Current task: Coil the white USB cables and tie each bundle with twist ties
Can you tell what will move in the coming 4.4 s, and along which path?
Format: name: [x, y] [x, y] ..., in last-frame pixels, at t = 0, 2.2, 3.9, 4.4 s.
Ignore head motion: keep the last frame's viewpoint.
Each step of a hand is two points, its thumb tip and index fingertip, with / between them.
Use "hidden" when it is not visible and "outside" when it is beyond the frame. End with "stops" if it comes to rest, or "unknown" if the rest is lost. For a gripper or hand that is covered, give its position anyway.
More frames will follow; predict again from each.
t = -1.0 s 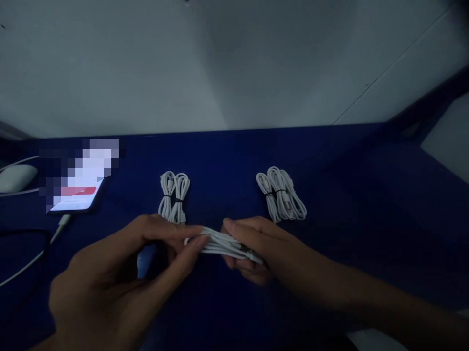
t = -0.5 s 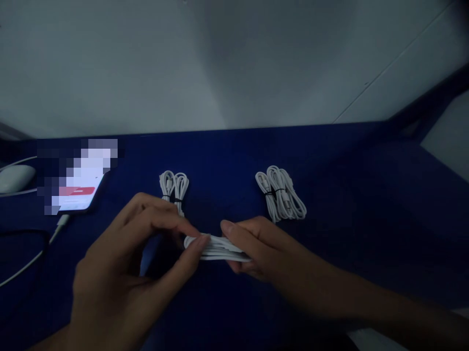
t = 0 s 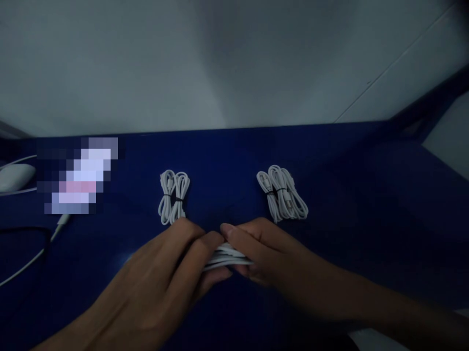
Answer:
coiled white USB cable: [226, 256] [226, 279] hidden [219, 234]
black twist tie: hidden hidden [229, 258] [207, 243]
left hand: [222, 264]/[222, 250] [226, 280]/[228, 314] unknown
right hand: [217, 233]/[249, 276] [228, 255]/[247, 277] [239, 248]/[230, 257] [210, 261]/[213, 269]

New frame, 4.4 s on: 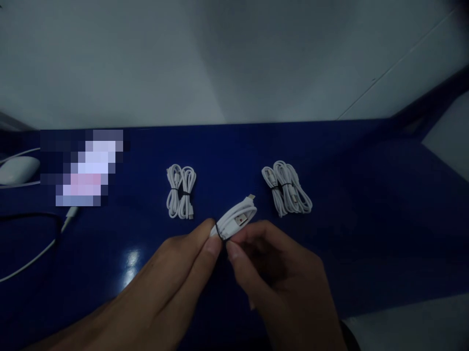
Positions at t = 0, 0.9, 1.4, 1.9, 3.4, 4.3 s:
coiled white USB cable: [230, 223] [237, 237] [239, 245] [238, 244] [219, 224] [220, 226]
black twist tie: [219, 232] [221, 248] [223, 256] [224, 253] [211, 235] [218, 238]
left hand: [206, 258]/[228, 234] [236, 223]/[191, 274] [240, 226]/[195, 286] [238, 230]/[194, 283] [210, 214]/[186, 272] [217, 239]/[222, 273]
right hand: [224, 248]/[226, 256] [230, 250]/[228, 230] [231, 247]/[238, 263] [228, 251]/[235, 263] [228, 248]/[207, 248] [226, 231]/[221, 261]

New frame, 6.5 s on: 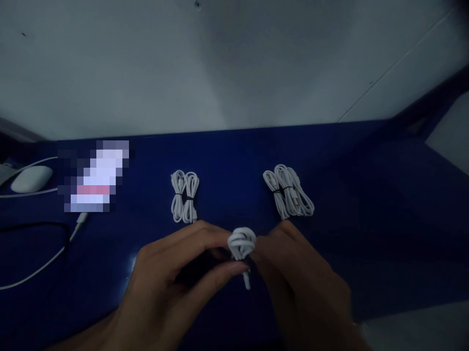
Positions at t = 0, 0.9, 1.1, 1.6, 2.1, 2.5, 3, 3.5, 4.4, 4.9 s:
coiled white USB cable: [242, 246] [240, 267] [239, 267] [237, 243] [238, 241] [248, 272] [246, 287] [230, 246] [235, 238] [248, 257]
black twist tie: hidden hidden hidden [240, 247] [246, 255] [242, 260] [239, 267] [242, 261] [247, 250] [250, 238]
left hand: [239, 266]/[248, 253] [234, 326]/[252, 267] [234, 344]/[247, 264] [247, 258]/[254, 245] [249, 263]/[253, 250] [232, 267]/[260, 251] [198, 341]/[244, 303] [232, 244]/[243, 237] [243, 254]/[241, 254] [231, 258]/[257, 242]
right hand: [264, 249]/[240, 263] [243, 238]/[254, 275] [242, 237]/[252, 275] [257, 251]/[247, 269] [257, 250]/[249, 258] [250, 237]/[250, 262] [242, 248]/[260, 276] [252, 263]/[252, 248] [262, 249]/[252, 253] [245, 243]/[256, 270]

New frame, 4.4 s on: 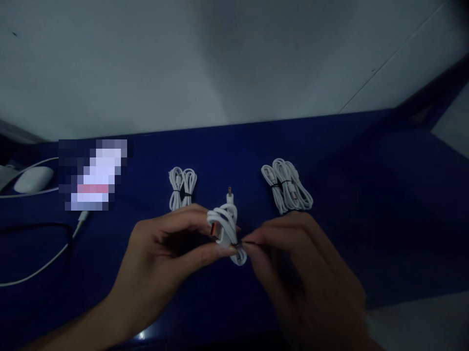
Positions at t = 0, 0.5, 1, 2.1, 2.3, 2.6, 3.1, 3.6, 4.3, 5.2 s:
coiled white USB cable: [229, 232] [241, 250] [227, 222] [225, 233] [225, 231] [226, 231] [226, 232] [213, 233] [215, 213] [217, 198]
black twist tie: [240, 244] [242, 232] [232, 233] [229, 236] [228, 234] [227, 232] hidden hidden [215, 212] [217, 197]
left hand: [236, 248]/[233, 248] [224, 252]/[249, 235] [230, 236]/[222, 207] [231, 240]/[236, 207] [225, 237]/[235, 204] [223, 237]/[234, 200] [224, 237]/[235, 206] [226, 227]/[237, 213] [219, 207]/[240, 217] [218, 207]/[218, 202]
right hand: [255, 243]/[244, 246] [238, 237]/[249, 263] [243, 236]/[240, 240] [227, 226]/[240, 250] [222, 226]/[237, 236] [223, 221]/[235, 237] [222, 226]/[239, 232] [213, 196]/[202, 185] [220, 179]/[217, 198] [232, 175]/[226, 190]

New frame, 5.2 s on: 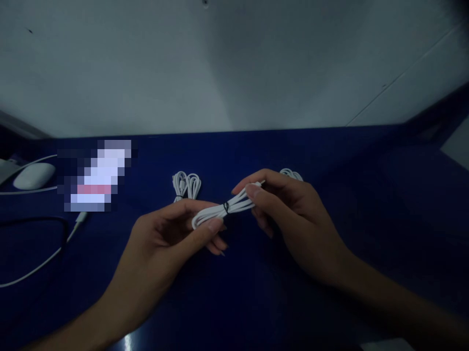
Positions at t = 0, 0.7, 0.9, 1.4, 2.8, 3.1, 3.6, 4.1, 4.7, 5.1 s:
coiled white USB cable: [226, 209] [228, 224] [227, 225] [227, 231] [230, 227] [228, 228] [230, 231] [225, 238] [229, 240] [229, 244]
black twist tie: [226, 208] [231, 223] [231, 224] [231, 230] [235, 226] [232, 228] [236, 232] [230, 237] [233, 237] [235, 241]
left hand: [226, 219]/[226, 213] [236, 233]/[239, 217] [233, 236]/[237, 218] [232, 238]/[241, 224] [233, 230]/[241, 220] [227, 229]/[238, 228] [233, 230]/[245, 226] [236, 246]/[239, 232] [233, 243]/[258, 227] [233, 250]/[251, 236]
right hand: [244, 185]/[236, 201] [236, 195]/[259, 235] [237, 198]/[259, 237] [235, 206]/[257, 240] [247, 201]/[255, 241] [243, 206]/[243, 242] [246, 210]/[250, 246] [241, 215]/[251, 252] [242, 210]/[259, 246] [243, 206]/[258, 248]

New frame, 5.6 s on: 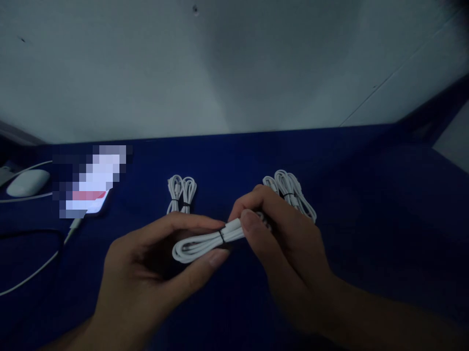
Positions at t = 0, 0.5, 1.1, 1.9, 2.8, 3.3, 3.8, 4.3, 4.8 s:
coiled white USB cable: [218, 238] [215, 232] [212, 232] [225, 217] [223, 230] [222, 240] [323, 169] [307, 193] [305, 197]
black twist tie: [222, 236] [216, 231] [213, 232] [221, 226] hidden hidden [322, 170] hidden hidden
left hand: [226, 250]/[229, 233] [221, 245]/[224, 228] [221, 240]/[221, 230] [228, 242]/[229, 214] [228, 247]/[239, 241] [235, 253]/[243, 264] [223, 244]/[249, 263] [230, 255]/[249, 276] [222, 253]/[233, 255]
right hand: [239, 214]/[231, 237] [235, 222]/[228, 225] [225, 227]/[217, 229] [219, 223]/[226, 205] [206, 253]/[215, 226] [203, 245]/[224, 232] [305, 146]/[311, 166] [291, 180]/[298, 183] [296, 175]/[298, 180]

